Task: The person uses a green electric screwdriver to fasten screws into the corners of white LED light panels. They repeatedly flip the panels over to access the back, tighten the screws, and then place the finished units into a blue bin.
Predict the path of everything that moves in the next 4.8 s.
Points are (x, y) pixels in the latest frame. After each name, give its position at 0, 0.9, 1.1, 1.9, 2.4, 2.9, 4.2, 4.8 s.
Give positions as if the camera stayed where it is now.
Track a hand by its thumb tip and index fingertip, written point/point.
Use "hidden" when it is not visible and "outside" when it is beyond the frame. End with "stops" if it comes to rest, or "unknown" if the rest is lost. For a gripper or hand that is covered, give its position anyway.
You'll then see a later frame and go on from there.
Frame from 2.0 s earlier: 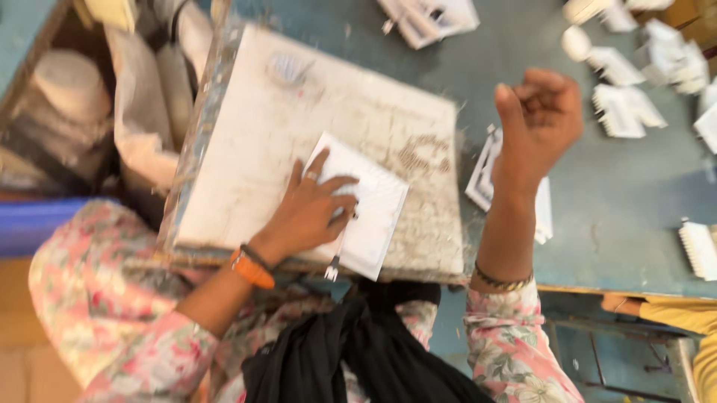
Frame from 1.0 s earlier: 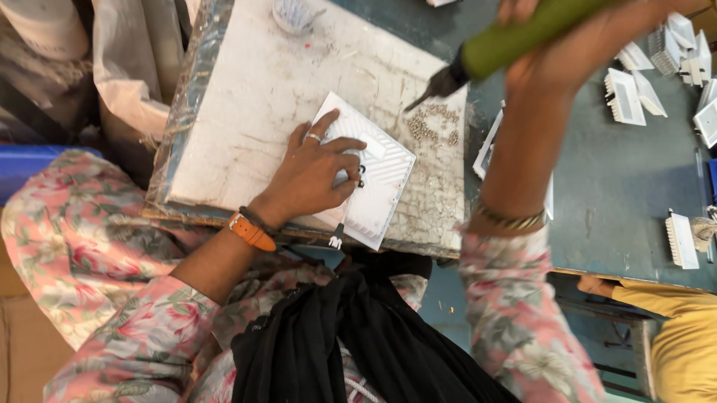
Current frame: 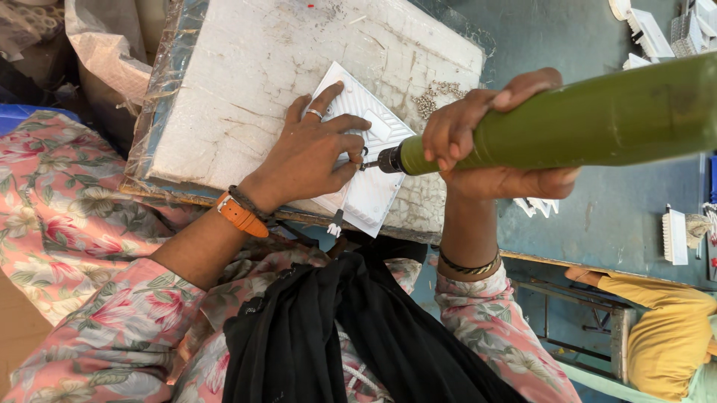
green electric screwdriver: (571, 121) (592, 87) (583, 87) (561, 86) (510, 109) (574, 65) outside outside
white square LED panel: (356, 151) (358, 149) (358, 148) (357, 144) (346, 136) (364, 139) outside outside
left hand: (350, 167)/(349, 165) (334, 220)/(359, 151) (340, 212)/(357, 148) (339, 213)/(359, 149) (338, 211)/(356, 141) (328, 218)/(370, 146) outside (521, 8)/(484, 23)
right hand: (588, 175)/(511, 107) (624, 139)/(547, 72) (612, 139)/(539, 72) (604, 137)/(523, 65) (605, 134)/(512, 74) (626, 109)/(547, 53) outside outside

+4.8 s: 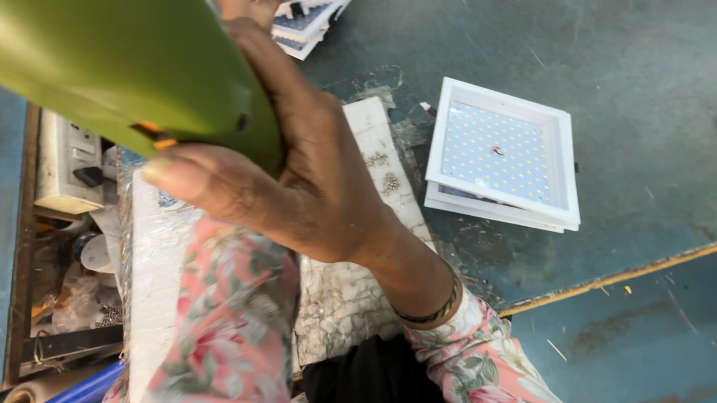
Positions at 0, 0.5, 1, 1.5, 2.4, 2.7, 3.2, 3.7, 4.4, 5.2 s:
green electric screwdriver: (134, 73) (153, 157) (320, 69) (337, 118) (349, 138) (337, 155) (343, 160) (352, 136) (304, 127) (292, 107)
white square LED panel: (213, 12) outside outside hidden hidden hidden hidden hidden hidden hidden
white square LED panel: (502, 151) (447, 141) (225, 108) (231, 336) (263, 317) (263, 318) (257, 327) (250, 325) (244, 346) (244, 346)
left hand: (293, 79)/(296, 103) (404, 132)/(373, 145) (184, 122)/(191, 122) (228, 288)/(235, 278) (328, 390)/(307, 314) (330, 392)/(309, 314) (332, 396)/(312, 319) (331, 393)/(308, 317) (283, 274)/(295, 260) (323, 209)/(317, 215)
right hand: (221, 168)/(217, 93) (168, 237)/(159, 145) (349, 191)/(282, 116) (409, 115)/(329, 56) (417, 131)/(348, 109) (387, 136)/(327, 118) (387, 139)/(331, 125) (415, 125)/(351, 114) (350, 132)/(315, 112) (337, 93)/(296, 82)

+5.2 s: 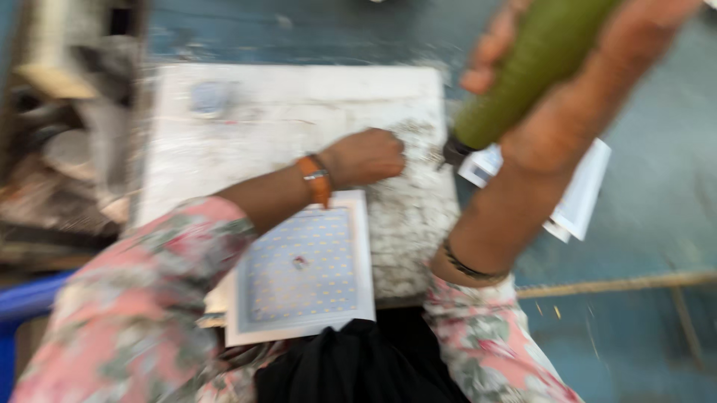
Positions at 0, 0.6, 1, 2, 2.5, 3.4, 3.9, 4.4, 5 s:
green electric screwdriver: (536, 56) (474, 122) (441, 157) (481, 42) (494, 40) (538, 13) (464, 33) (506, 100) (449, 75)
white square LED panel: (300, 266) (300, 266) (300, 266) (300, 266) (300, 266) (300, 266) (300, 266) (300, 266) (313, 219)
left hand: (385, 166)/(377, 169) (339, 172)/(332, 176) (320, 168)/(317, 170) (326, 174)/(335, 178) (330, 177)/(338, 174) (405, 104)/(420, 108) (334, 200)/(315, 190) (361, 218)/(345, 207) (359, 202)/(359, 186)

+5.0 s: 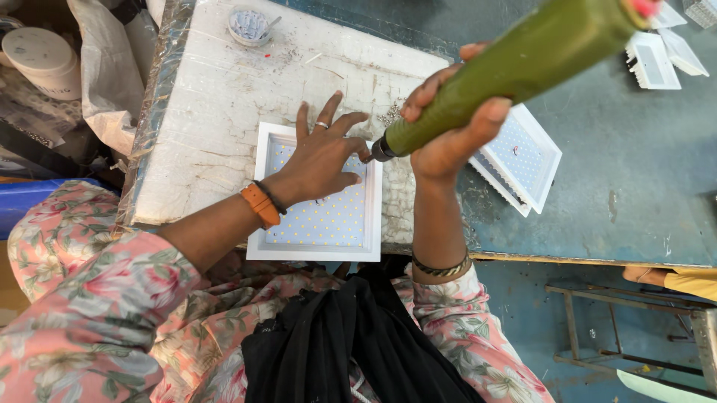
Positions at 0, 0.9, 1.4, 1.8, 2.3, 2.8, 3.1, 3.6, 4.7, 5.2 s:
green electric screwdriver: (504, 73) (483, 78) (483, 74) (485, 87) (483, 86) (484, 81) (583, 65) (587, 115) (533, 193) (544, 208)
left hand: (356, 184)/(359, 167) (357, 184)/(359, 162) (357, 187)/(359, 162) (358, 187)/(359, 159) (358, 187)/(360, 161) (359, 187)/(361, 160) (372, 148)/(378, 140) (394, 138)/(390, 138) (360, 245)/(354, 239) (361, 240)/(357, 235)
right hand: (508, 109)/(463, 60) (487, 111)/(448, 63) (487, 113)/(443, 62) (493, 133)/(435, 81) (498, 130)/(438, 79) (491, 121)/(434, 73) (606, 104)/(528, 53) (635, 149)/(558, 94) (594, 243)/(506, 168) (569, 268)/(493, 186)

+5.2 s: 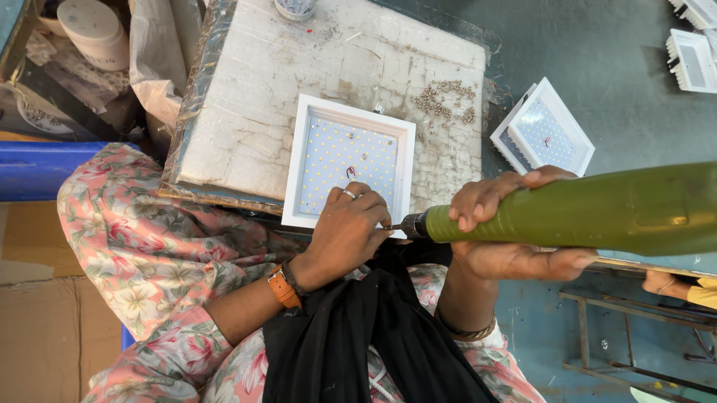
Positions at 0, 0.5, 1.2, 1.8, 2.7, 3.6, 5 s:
green electric screwdriver: (583, 213) (550, 176) (534, 181) (528, 184) (612, 30) (519, 5) (435, 10)
white square LED panel: (351, 168) (350, 170) (350, 165) (350, 164) (367, 181) stops
left hand: (385, 233)/(382, 227) (378, 249)/(384, 216) (371, 243)/(380, 212) (374, 245)/(385, 203) (358, 125)/(350, 116) (348, 153)/(336, 149) (349, 160)/(343, 132)
right hand: (603, 274)/(530, 187) (560, 226)/(504, 161) (536, 235)/(483, 163) (524, 239)/(473, 164) (656, 68)/(559, 11) (549, 46)/outside (445, 35)/outside

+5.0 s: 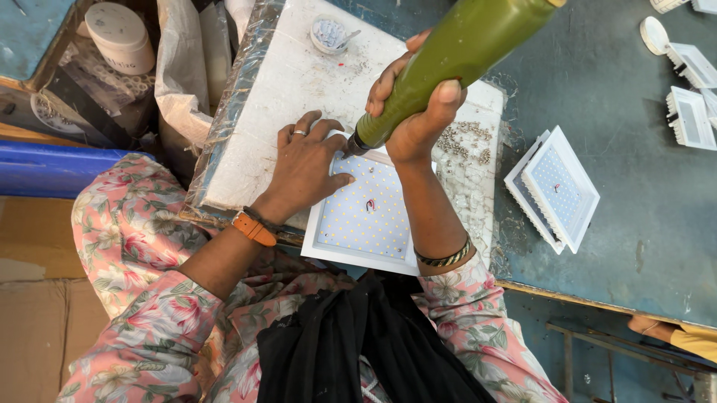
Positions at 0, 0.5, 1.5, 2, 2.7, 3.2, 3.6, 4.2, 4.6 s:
green electric screwdriver: (448, 62) (569, 96) (473, 192) (453, 193) (494, 167) (510, 170) (516, 171) (516, 176) (471, 193)
left hand: (349, 183)/(346, 156) (369, 165)/(354, 173) (339, 250)/(326, 245) (334, 245)/(324, 241) (322, 228)/(324, 234) (333, 232)/(334, 232) (341, 225)/(331, 224) (341, 200)/(329, 197) (331, 249)/(317, 244)
right hand: (457, 86)/(414, 45) (630, 123)/(554, 65) (584, 239)/(480, 152) (547, 241)/(445, 155) (601, 211)/(508, 117) (624, 215)/(518, 131) (633, 217)/(527, 133) (633, 223)/(528, 134) (583, 237)/(470, 156)

